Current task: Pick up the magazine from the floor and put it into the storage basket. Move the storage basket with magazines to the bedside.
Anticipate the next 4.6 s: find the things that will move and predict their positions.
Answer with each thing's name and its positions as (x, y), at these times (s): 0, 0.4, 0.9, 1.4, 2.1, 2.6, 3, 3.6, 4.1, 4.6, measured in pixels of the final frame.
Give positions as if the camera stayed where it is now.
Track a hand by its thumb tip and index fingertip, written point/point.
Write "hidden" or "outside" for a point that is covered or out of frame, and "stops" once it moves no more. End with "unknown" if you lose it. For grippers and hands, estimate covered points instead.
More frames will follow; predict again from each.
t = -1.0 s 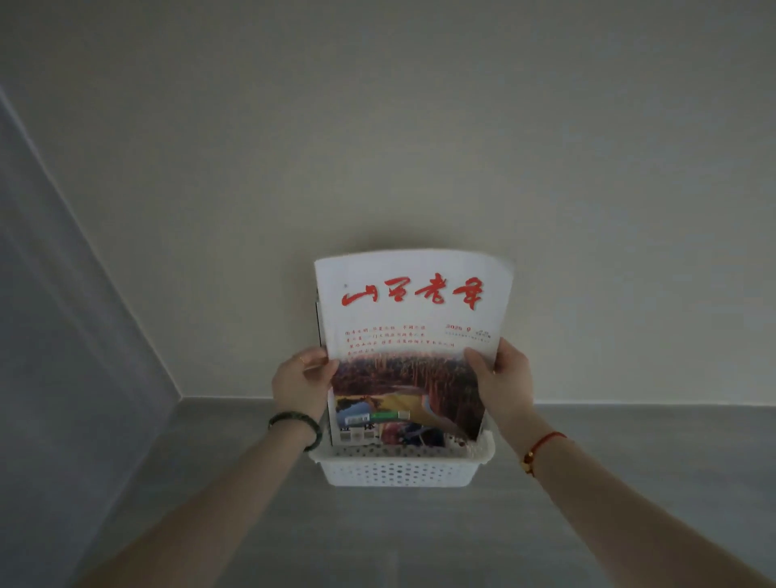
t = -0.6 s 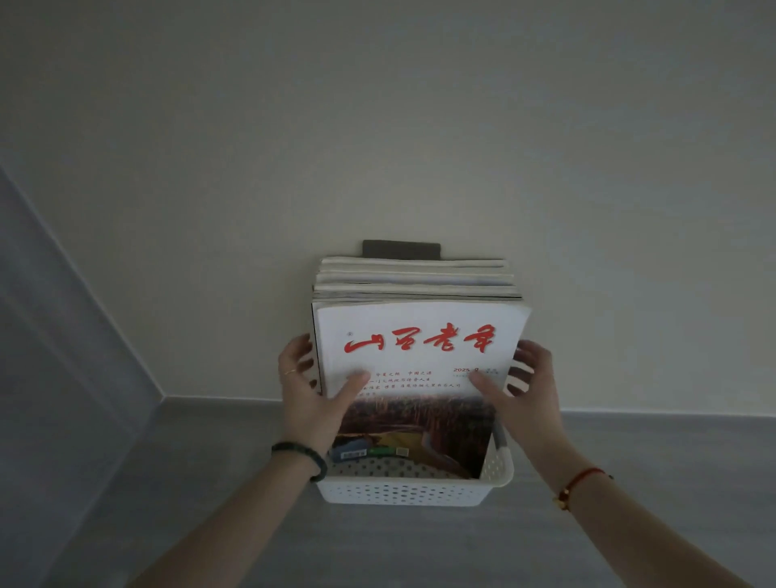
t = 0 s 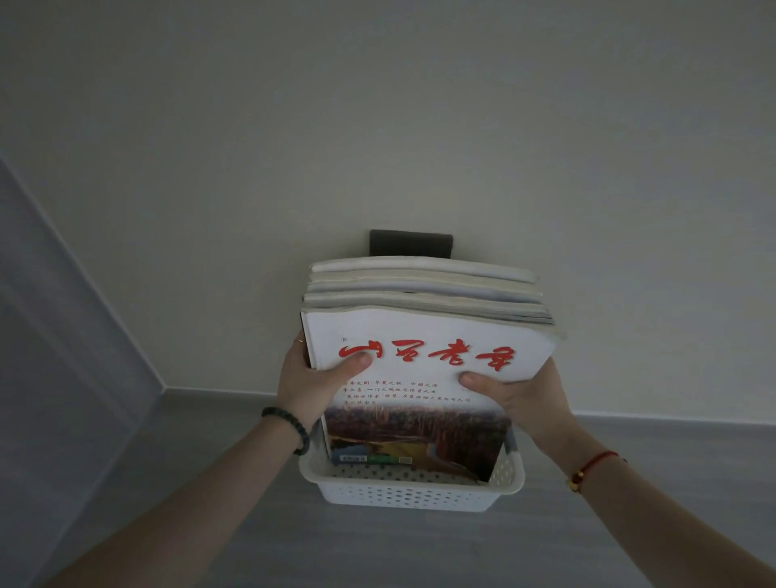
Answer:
stack of magazines with red title on white cover: (422, 373) (422, 360) (420, 360) (404, 375) outside outside outside outside outside outside
white perforated plastic basket: (410, 478) (410, 478) (414, 476) (407, 505) outside outside outside outside outside outside
left hand: (370, 363)/(352, 331) (373, 343)/(354, 313) (325, 427)/(336, 420) (303, 471)/(312, 455) outside unknown
right hand: (464, 389)/(472, 353) (458, 368)/(465, 334) (457, 362)/(461, 328) (442, 377)/(440, 339) outside outside outside outside outside outside

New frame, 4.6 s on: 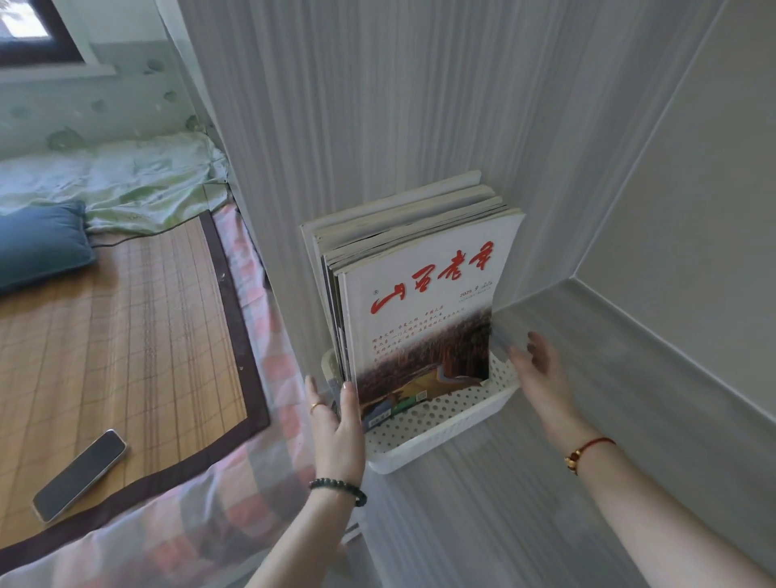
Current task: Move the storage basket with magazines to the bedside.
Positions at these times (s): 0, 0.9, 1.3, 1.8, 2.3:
stack of magazines with red title on white cover: (416, 306) (425, 308) (423, 299) (432, 295) (428, 303)
left hand: (348, 380)/(310, 364) (416, 314)/(359, 274) (411, 296)/(360, 255) (368, 210)/(351, 170) (382, 237)/(374, 217)
right hand: (507, 342)/(524, 327) (510, 182)/(464, 213) (521, 185)/(485, 215) (478, 184)/(474, 190) (475, 198)/(467, 185)

